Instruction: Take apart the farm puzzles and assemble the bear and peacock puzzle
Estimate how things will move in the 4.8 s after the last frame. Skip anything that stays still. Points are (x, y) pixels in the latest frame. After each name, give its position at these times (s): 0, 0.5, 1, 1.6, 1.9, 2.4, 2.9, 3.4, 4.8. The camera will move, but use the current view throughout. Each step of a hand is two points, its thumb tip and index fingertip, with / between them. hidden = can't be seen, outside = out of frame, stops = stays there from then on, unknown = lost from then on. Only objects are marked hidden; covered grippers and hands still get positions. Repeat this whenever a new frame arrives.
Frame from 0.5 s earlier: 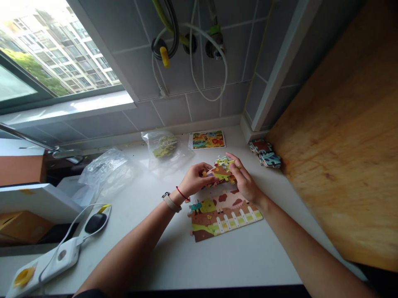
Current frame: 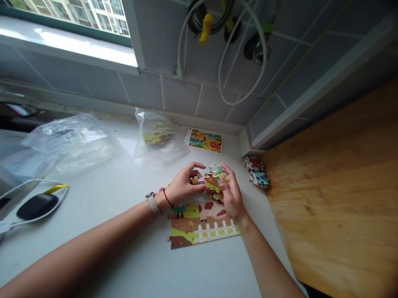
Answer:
stack of farm puzzle pieces: (213, 181) (213, 178) (215, 177) (212, 184) (212, 185) (211, 184) (209, 184) (208, 186) (228, 172)
left hand: (209, 187)/(205, 169) (208, 188)/(207, 169) (212, 191)/(213, 169) (210, 192)/(218, 178) (212, 197)/(211, 167) (221, 199)/(214, 164) (219, 203)/(215, 163) (211, 177)/(209, 163) (184, 217)/(194, 204)
right hand: (222, 175)/(220, 164) (208, 185)/(217, 164) (210, 183)/(223, 161) (206, 192)/(215, 164) (210, 199)/(214, 166) (206, 194)/(210, 170) (201, 194)/(209, 169) (200, 192)/(203, 176) (216, 178)/(230, 167)

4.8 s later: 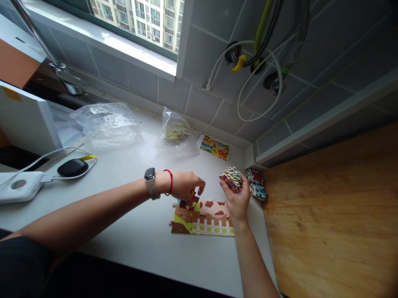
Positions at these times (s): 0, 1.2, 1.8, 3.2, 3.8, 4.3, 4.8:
red puzzle piece: hidden (192, 213) (181, 221) (187, 227) (187, 227) (188, 224) (202, 209)
green and brown farm puzzle section: (186, 219) (195, 219) (195, 209) (195, 207) (205, 209) (209, 214) (209, 214)
left hand: (188, 207)/(198, 198) (173, 225)/(194, 214) (172, 202)/(191, 203) (177, 199)/(190, 192) (194, 215)/(208, 197) (177, 232)/(187, 216) (195, 205)/(199, 202)

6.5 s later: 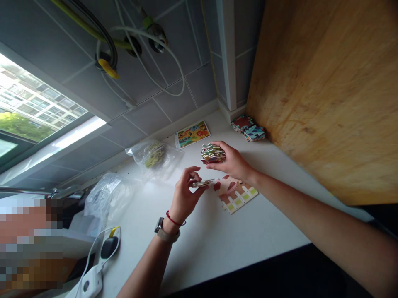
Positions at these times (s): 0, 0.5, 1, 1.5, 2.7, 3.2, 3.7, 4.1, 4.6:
stack of farm puzzle pieces: (213, 154) (209, 166) (210, 159) (212, 162) (205, 159) (205, 158) (205, 160) stops
cow and fence puzzle section: (235, 193) (235, 193) (235, 193) (235, 193) hidden (230, 194) (222, 194) (216, 202) (214, 206)
left hand: (208, 184)/(200, 171) (216, 180)/(202, 152) (220, 172)/(205, 147) (222, 174)/(207, 148) (213, 169)/(203, 152) stops
right hand: (206, 167)/(208, 145) (215, 171)/(201, 149) (202, 166)/(202, 143) (220, 139)/(219, 132) unknown

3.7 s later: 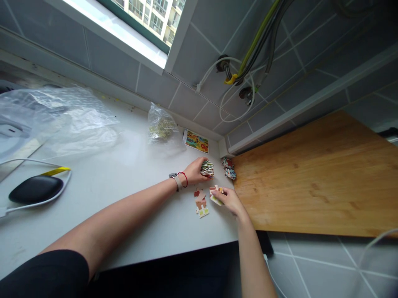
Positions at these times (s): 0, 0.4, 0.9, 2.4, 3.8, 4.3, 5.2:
stack of farm puzzle pieces: (207, 169) (207, 170) (207, 171) (207, 173) (207, 175) (207, 176) (170, 201)
cow and fence puzzle section: (211, 198) (199, 201) (208, 202) (229, 185) hidden hidden hidden
clear plastic bag: (75, 118) (75, 118) (75, 118) (75, 118) (75, 118) (75, 118) (164, 178)
left hand: (208, 178)/(209, 164) (208, 180)/(209, 164) (208, 180)/(210, 165) (208, 183)/(210, 166) (199, 195)/(209, 161) (98, 157)/(80, 136) (176, 205)/(190, 190)
right hand: (208, 191)/(209, 193) (193, 204)/(200, 193) (206, 199)/(211, 196) (223, 183)/(224, 182) (203, 184)/(209, 167) (204, 183)/(208, 169) (181, 202)/(170, 184)

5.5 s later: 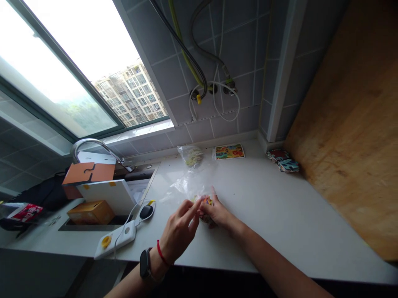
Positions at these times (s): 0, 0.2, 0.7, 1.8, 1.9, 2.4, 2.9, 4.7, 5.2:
stack of farm puzzle pieces: (206, 209) (202, 199) (197, 205) (190, 208) (177, 201) (167, 171) (172, 166) stops
clear plastic bag: (187, 190) (195, 198) (196, 206) (198, 208) (184, 202) (171, 174) (171, 167) stops
left hand: (196, 212)/(205, 198) (208, 228)/(223, 219) (178, 200)/(181, 188) (195, 205)/(198, 202) (179, 195)/(182, 194) (168, 168)/(167, 169) (169, 159)/(170, 154) (290, 179)/(295, 163) (287, 168)/(291, 163)
right hand: (197, 200)/(207, 190) (200, 189)/(194, 192) (188, 202)/(189, 195) (191, 198)/(190, 187) (196, 197)/(194, 187) (208, 194)/(206, 185) (209, 191)/(206, 186) (219, 186)/(216, 179) unknown

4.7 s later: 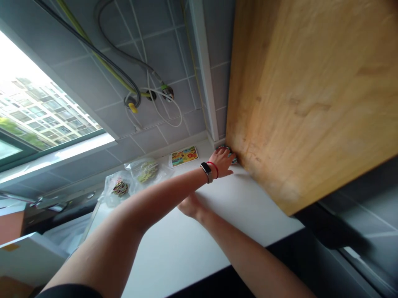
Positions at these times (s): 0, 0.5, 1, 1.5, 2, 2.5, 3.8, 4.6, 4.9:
bunch of blue puzzle pieces: (233, 159) (232, 158) (229, 162) (173, 198) (171, 203) (184, 192) (199, 196) (182, 199) (181, 196)
left hand: (232, 171)/(234, 156) (229, 162)/(232, 157) (224, 170)/(226, 160) (168, 204)/(172, 190) (159, 223)/(153, 196) (148, 228)/(148, 209) (156, 256)/(151, 232) (182, 210)/(182, 189) (181, 206)/(182, 191)

